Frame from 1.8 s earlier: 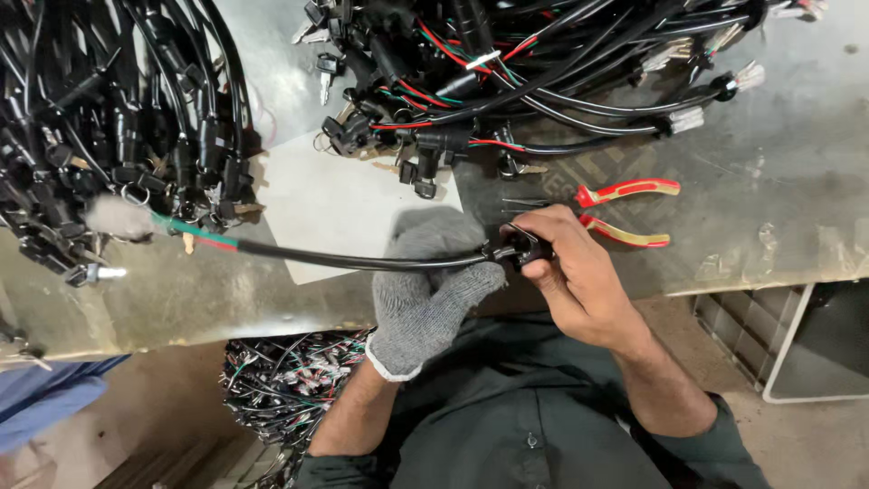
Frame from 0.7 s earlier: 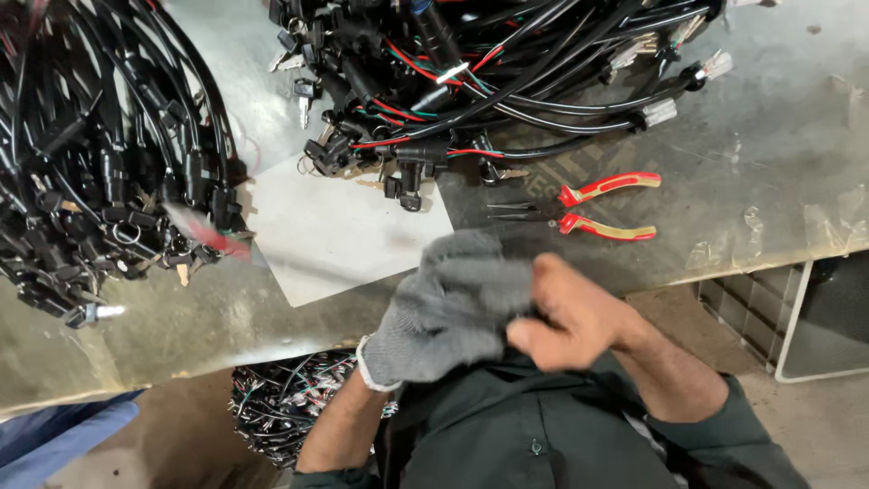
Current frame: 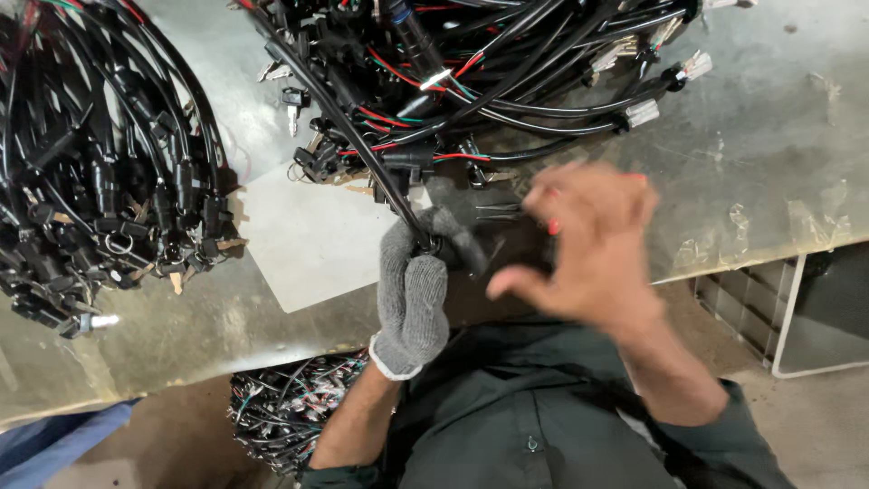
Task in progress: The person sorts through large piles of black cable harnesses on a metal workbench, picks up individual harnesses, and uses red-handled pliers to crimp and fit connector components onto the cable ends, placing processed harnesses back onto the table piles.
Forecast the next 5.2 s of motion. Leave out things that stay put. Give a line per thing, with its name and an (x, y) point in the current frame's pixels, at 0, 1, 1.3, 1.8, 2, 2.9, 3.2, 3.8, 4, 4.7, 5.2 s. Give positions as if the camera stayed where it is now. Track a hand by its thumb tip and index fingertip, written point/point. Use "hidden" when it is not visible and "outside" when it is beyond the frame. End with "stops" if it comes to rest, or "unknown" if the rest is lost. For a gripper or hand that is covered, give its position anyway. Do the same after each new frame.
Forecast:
red-handled pliers: (546, 213) (538, 258) (540, 270) (541, 282) (544, 276) (547, 202) stops
black cable harness with key switch: (346, 129) (568, 183) (557, 163) (586, 157) (582, 151) (108, 129) (97, 120) stops
black cable harness with key switch: (481, 103) (481, 103) (481, 103) (481, 103) (481, 103) (481, 103) (471, 139) (490, 264) (439, 420) (647, 378) (610, 196)
left hand: (446, 262)/(442, 221) (500, 343)/(480, 238) (510, 308)/(475, 240) (486, 296)/(483, 250) (505, 309)/(488, 229) (252, 226)/(134, 205) (395, 216)/(345, 149) (503, 316)/(499, 258) (478, 351)/(498, 288) (627, 420)/(603, 357) (483, 329)/(517, 326)
right hand: (504, 284)/(539, 210) (500, 260)/(528, 238) (532, 271)/(541, 248) (525, 291)/(542, 267) (510, 272)/(544, 255) (492, 168)/(472, 128) (481, 146)/(463, 142) (505, 319)/(491, 316) (463, 399)/(467, 368) (721, 396)/(665, 397) (732, 134)/(665, 140)

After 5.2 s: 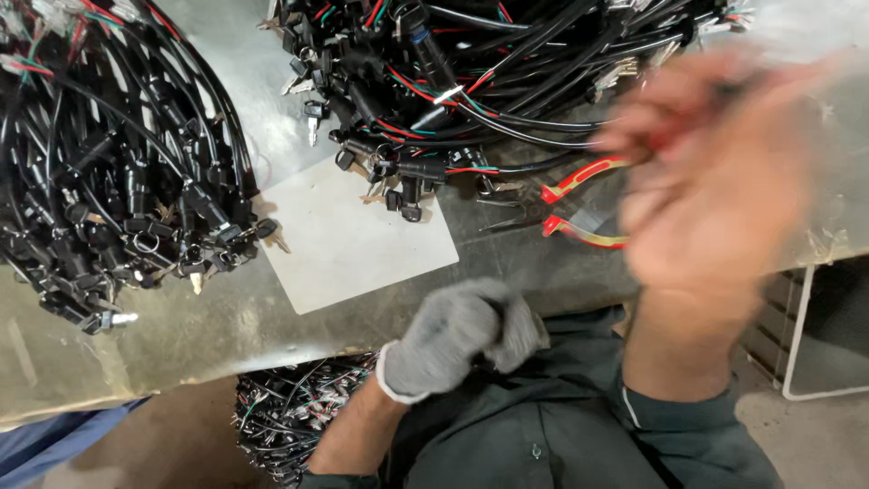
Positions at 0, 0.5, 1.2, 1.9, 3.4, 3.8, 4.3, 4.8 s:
red-handled pliers: (551, 211) (551, 211) (551, 211) (551, 211) (536, 273) (529, 269) (549, 288) (540, 280)
black cable harness with key switch: (611, 204) (375, 296) (381, 234) (384, 276) (593, 176) (513, 162) (580, 164) (570, 163)
left hand: (489, 329)/(521, 329) (497, 300)/(479, 268) (501, 290)/(457, 210) (504, 337)/(510, 299) (474, 307)/(471, 239) (507, 323)/(472, 242) (478, 314)/(484, 260) (505, 318)/(494, 240)
right hand: (725, 147)/(664, 153) (519, 286)/(507, 245) (518, 286)/(516, 245) (507, 324)/(517, 303) (493, 269)/(529, 249) (519, 279)/(520, 243) (530, 289)/(548, 262) (510, 276)/(544, 262)

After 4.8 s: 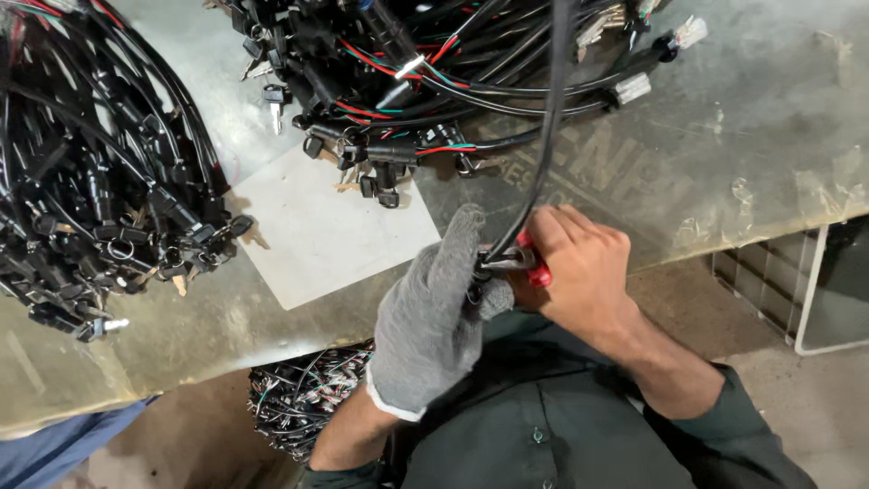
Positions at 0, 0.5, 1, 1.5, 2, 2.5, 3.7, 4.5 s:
red-handled pliers: (531, 259) (543, 264) (542, 193) stops
black cable harness with key switch: (549, 136) (595, 161) (76, 132) (115, 116) stops
black cable harness with key switch: (505, 143) (505, 143) (505, 143) (523, 179) (477, 249) (414, 387) (596, 256) (317, 237)
left hand: (496, 301)/(477, 222) (509, 321)/(498, 232) (225, 232)/(111, 215) (445, 207)/(454, 156) (450, 358)/(440, 324) (389, 343)/(425, 284) (484, 318)/(504, 296) (496, 293)/(453, 234)
right hand: (502, 255)/(536, 240) (494, 271)/(514, 236) (472, 191)/(496, 136) (526, 196)/(497, 177) (533, 264)/(506, 249) (426, 383)/(412, 351) (853, 161)/(760, 155) (524, 270)/(500, 234)

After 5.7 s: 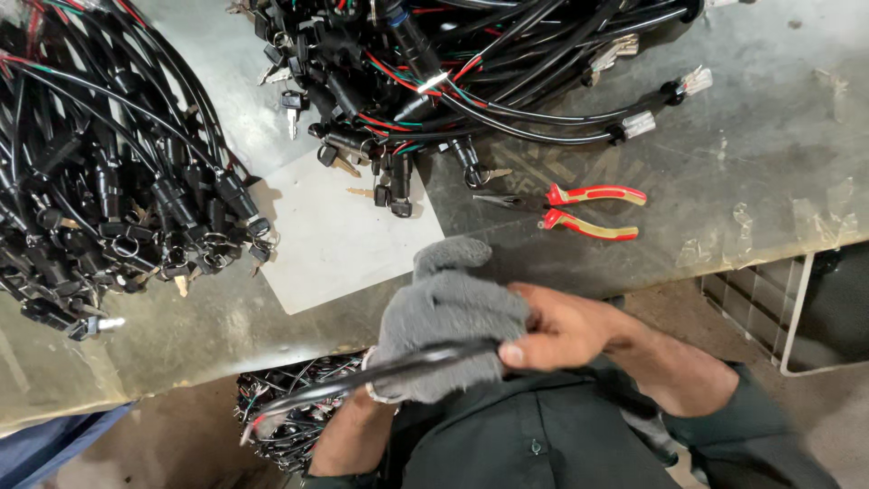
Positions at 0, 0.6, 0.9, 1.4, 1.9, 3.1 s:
red-handled pliers: (555, 208) (555, 208) (600, 213) (540, 269) (529, 270) (560, 289)
black cable harness with key switch: (380, 372) (310, 195) (441, 143) (575, 189) (502, 171) (586, 164)
left hand: (486, 363)/(493, 330) (420, 282)/(433, 243) (464, 292)/(478, 263) (474, 316)/(446, 256) (500, 312)/(464, 248) (502, 313)/(501, 267)
right hand: (512, 355)/(491, 340) (499, 285)/(537, 209) (576, 221)/(591, 195) (497, 252)/(537, 239) (520, 274)/(520, 243) (556, 285)/(566, 260)

